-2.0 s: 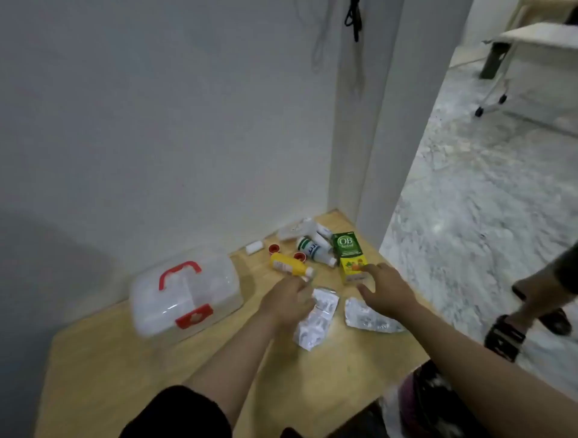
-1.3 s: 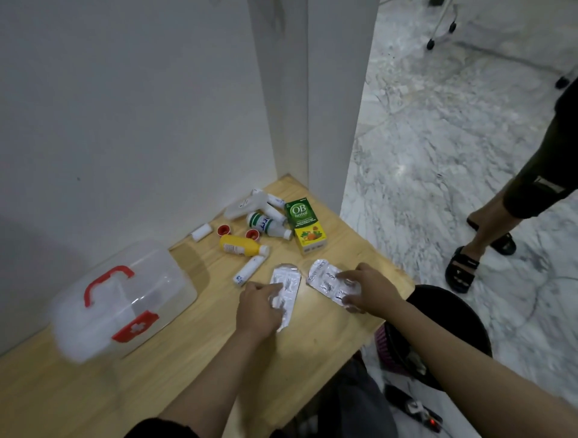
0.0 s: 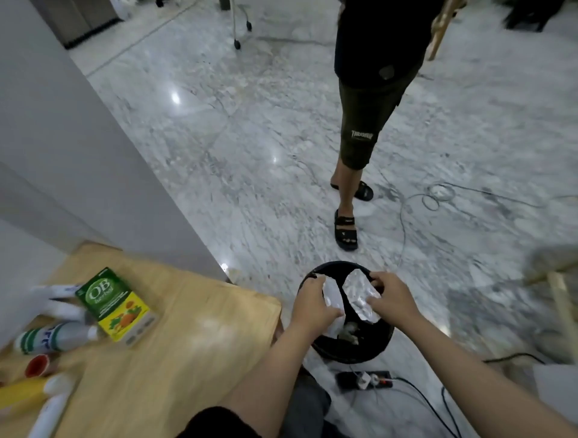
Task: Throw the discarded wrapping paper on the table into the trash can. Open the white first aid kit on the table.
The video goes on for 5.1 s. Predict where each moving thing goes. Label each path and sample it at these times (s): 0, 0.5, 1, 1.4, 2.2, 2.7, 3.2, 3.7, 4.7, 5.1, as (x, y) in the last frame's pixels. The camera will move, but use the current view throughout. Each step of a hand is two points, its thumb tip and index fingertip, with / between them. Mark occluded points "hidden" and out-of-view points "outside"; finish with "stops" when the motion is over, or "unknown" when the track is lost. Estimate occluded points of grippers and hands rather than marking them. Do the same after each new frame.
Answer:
silver foil wrapper: (361, 294) (341, 326) (341, 326) (341, 326) hidden hidden hidden hidden hidden hidden
left hand: (344, 307)/(322, 272) (348, 325)/(327, 300) (324, 305)/(299, 281) (230, 387)/(192, 361) outside outside outside outside outside outside
right hand: (368, 299)/(366, 282) (365, 317)/(368, 308) (322, 289)/(315, 276) (222, 329)/(209, 311) outside outside outside outside outside outside

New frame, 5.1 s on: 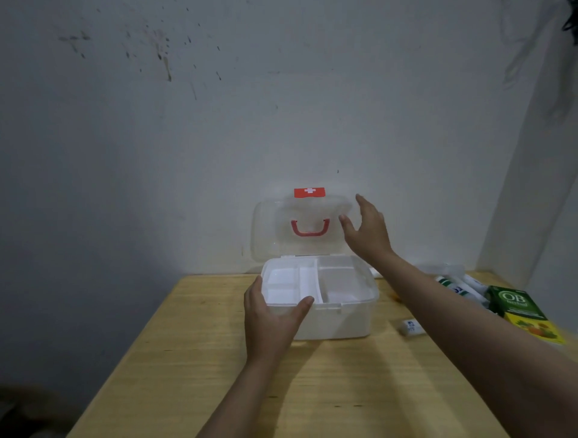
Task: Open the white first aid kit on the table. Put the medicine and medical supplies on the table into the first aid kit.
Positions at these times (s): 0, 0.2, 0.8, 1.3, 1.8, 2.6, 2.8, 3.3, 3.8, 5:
green and yellow medicine box: (524, 314) (524, 314) (512, 308) (525, 287) (364, 269) (339, 282) (340, 283) (326, 290) stops
yellow bottle with white cap: (397, 297) (397, 297) (397, 297) (397, 297) (397, 297) (397, 297) (397, 297) (397, 297) (397, 297) (378, 266)
right hand: (340, 216)/(357, 196) (343, 223)/(357, 202) (508, 323)/(527, 312) (516, 307)/(533, 299) (384, 259)/(376, 252) (341, 273)/(335, 264) (344, 274)/(338, 266) (331, 296)/(332, 291) (349, 266)/(348, 255) (408, 258)/(405, 247)

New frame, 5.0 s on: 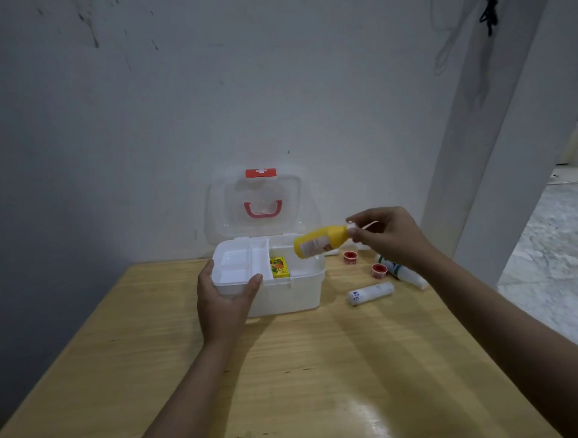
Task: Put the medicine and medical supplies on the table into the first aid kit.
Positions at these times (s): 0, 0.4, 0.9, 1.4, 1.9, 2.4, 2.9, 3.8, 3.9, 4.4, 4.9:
yellow bottle with white cap: (323, 240) (289, 266) stops
pair of white gauze rolls: (410, 257) (410, 257) (410, 257) (408, 254) (418, 257) (421, 225) (319, 232) (301, 252) (301, 252) (302, 250) (298, 244)
right hand: (349, 230)/(347, 221) (286, 257)/(291, 252) (325, 245)/(324, 241) (406, 258)/(408, 255) (427, 261)/(423, 260) (432, 229)/(433, 223) (331, 226)/(329, 217) (298, 243)/(295, 238) (298, 243)/(294, 236) (298, 243)/(302, 225) (383, 251)/(386, 243)

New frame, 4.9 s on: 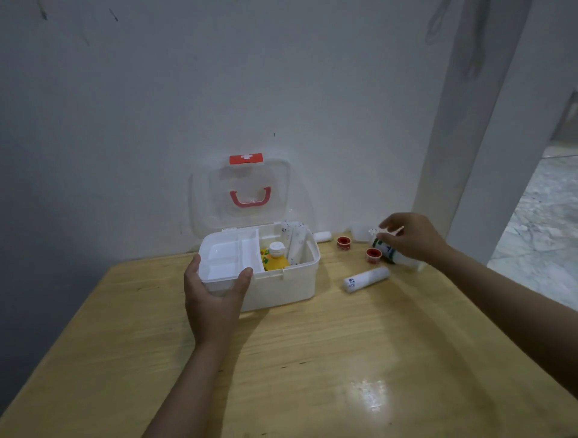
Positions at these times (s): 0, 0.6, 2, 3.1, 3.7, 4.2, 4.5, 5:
white bottle with green label: (394, 252) (401, 242) (301, 247) stops
pair of red tape rolls: (359, 249) (359, 249) hidden (346, 244) (285, 203) (223, 238) (221, 245) (222, 247)
right hand: (378, 235)/(382, 227) (415, 250)/(418, 245) (298, 236)/(297, 225) (342, 249)/(342, 244) (281, 210)/(282, 202) (215, 245)/(218, 232) (211, 251)/(215, 239) (269, 223)/(270, 217)

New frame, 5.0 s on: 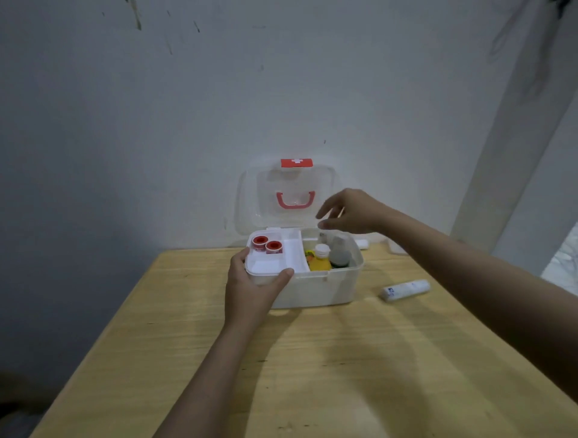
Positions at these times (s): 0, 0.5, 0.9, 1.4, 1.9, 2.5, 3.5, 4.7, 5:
long white gauze roll: (406, 290) (406, 291) (397, 246) (302, 233) (294, 257) stops
short white gauze roll: (361, 244) (361, 244) (361, 244) (361, 244) (361, 244) (361, 244) (364, 212) (267, 262) (267, 262)
right hand: (318, 225)/(318, 220) (415, 294)/(405, 282) (405, 256)/(398, 244) (309, 230)/(298, 221) (298, 244)/(285, 243) (375, 224)/(366, 214) (369, 215)/(371, 209) (347, 225)/(345, 220) (418, 249)/(418, 242)

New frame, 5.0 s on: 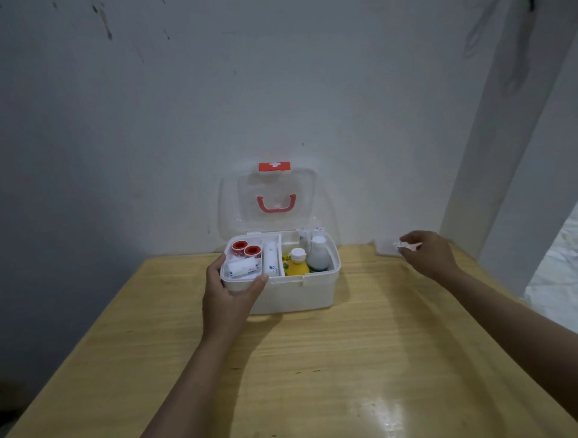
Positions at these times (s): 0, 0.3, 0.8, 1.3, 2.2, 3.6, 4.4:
clear plastic packet with label: (396, 247) (400, 246) (395, 255) (331, 211) (292, 238) (295, 242) hidden
right hand: (401, 250)/(401, 243) (407, 258)/(417, 241) (399, 263)/(408, 258) (340, 213)/(345, 198) (296, 241)/(303, 225) (301, 225)/(305, 221) (308, 199)/(329, 169)

